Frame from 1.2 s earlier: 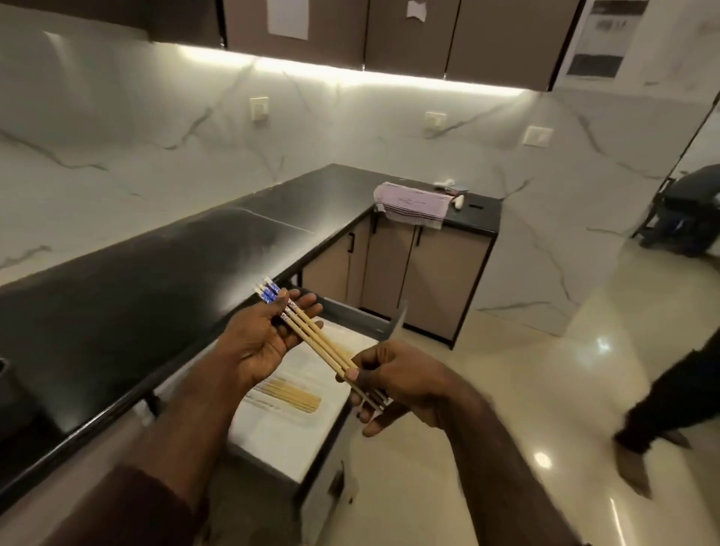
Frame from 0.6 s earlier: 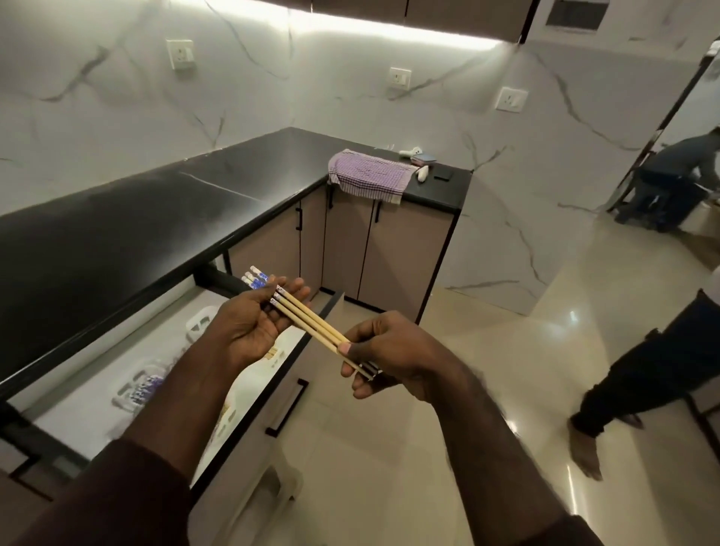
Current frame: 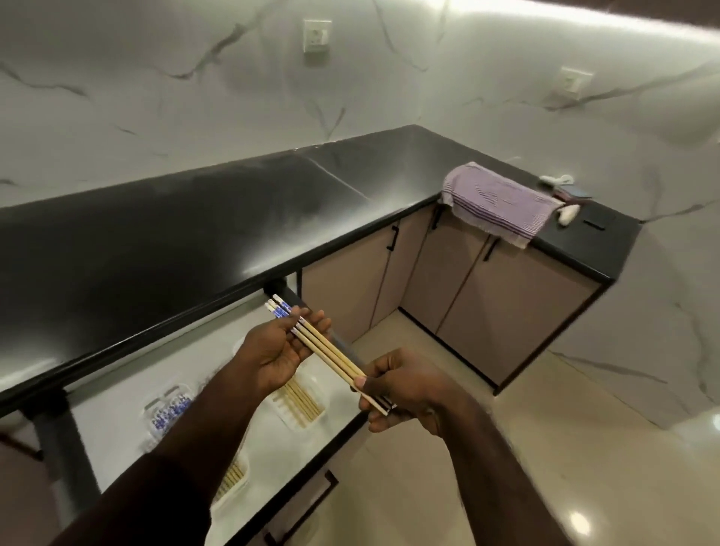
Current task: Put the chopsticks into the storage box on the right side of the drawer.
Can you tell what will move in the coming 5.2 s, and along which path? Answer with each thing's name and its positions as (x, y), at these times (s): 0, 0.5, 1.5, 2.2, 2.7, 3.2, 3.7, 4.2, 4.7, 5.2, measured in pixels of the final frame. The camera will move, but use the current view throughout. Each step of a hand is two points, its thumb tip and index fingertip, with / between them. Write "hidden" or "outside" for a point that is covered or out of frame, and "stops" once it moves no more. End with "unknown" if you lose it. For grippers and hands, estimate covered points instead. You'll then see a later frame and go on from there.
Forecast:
bunch of wooden chopsticks with blue-patterned tops: (330, 355) (318, 347) (288, 377) (274, 383) (278, 379) (280, 379) (279, 381) (277, 375) hidden hidden
left hand: (299, 312)/(313, 314) (293, 332)/(295, 335) (280, 364)/(284, 357) (278, 371)/(282, 366) (290, 374)/(290, 379) (290, 377)/(291, 386) (289, 375)/(293, 383) (288, 369)/(291, 379) (275, 370)/(279, 370) (271, 389)/(278, 383)
right hand: (356, 382)/(354, 392) (345, 355)/(348, 364) (295, 387)/(301, 385) (286, 403)/(292, 401) (284, 405)/(293, 407) (294, 406)/(300, 408) (286, 416)/(295, 411) (292, 392)/(296, 389) (286, 383)/(288, 373) (304, 386)/(298, 366)

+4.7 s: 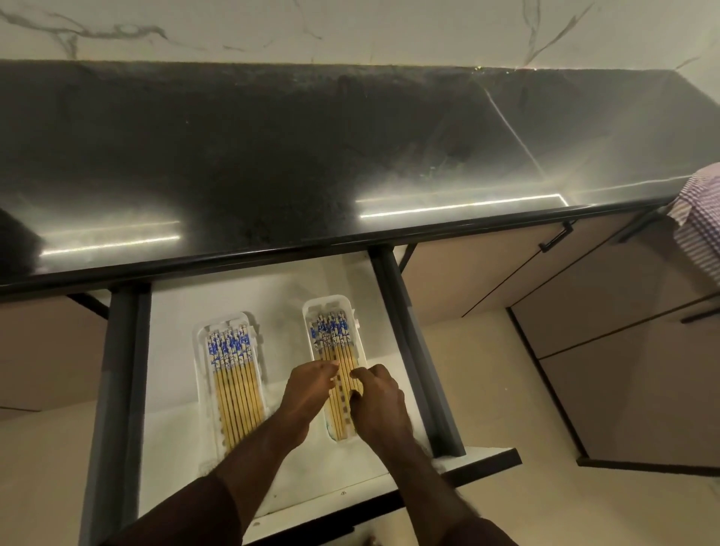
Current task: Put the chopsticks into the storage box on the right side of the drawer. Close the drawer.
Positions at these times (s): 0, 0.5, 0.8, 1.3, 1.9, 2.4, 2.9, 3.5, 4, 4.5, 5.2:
kitchen drawer with white interior and black handle: (283, 388) (283, 388) (283, 388) (283, 388) (283, 388) (283, 392) (285, 369) (276, 304) (274, 301) (271, 299) (272, 292)
left hand: (334, 362)/(339, 363) (315, 405)/(326, 400) (287, 459)/(294, 446) outside/(204, 531) outside outside outside/(220, 488) (246, 454)/(213, 403) (234, 381)/(213, 329) (238, 330)/(213, 290) (246, 307)/(222, 272)
right hand: (339, 387)/(348, 371) (357, 418)/(360, 385) (358, 456)/(358, 416) outside/(288, 502) outside outside/(308, 528) (305, 518)/(304, 488) (286, 421)/(291, 409) (277, 357)/(280, 352) (272, 304)/(272, 309) (270, 282)/(269, 293)

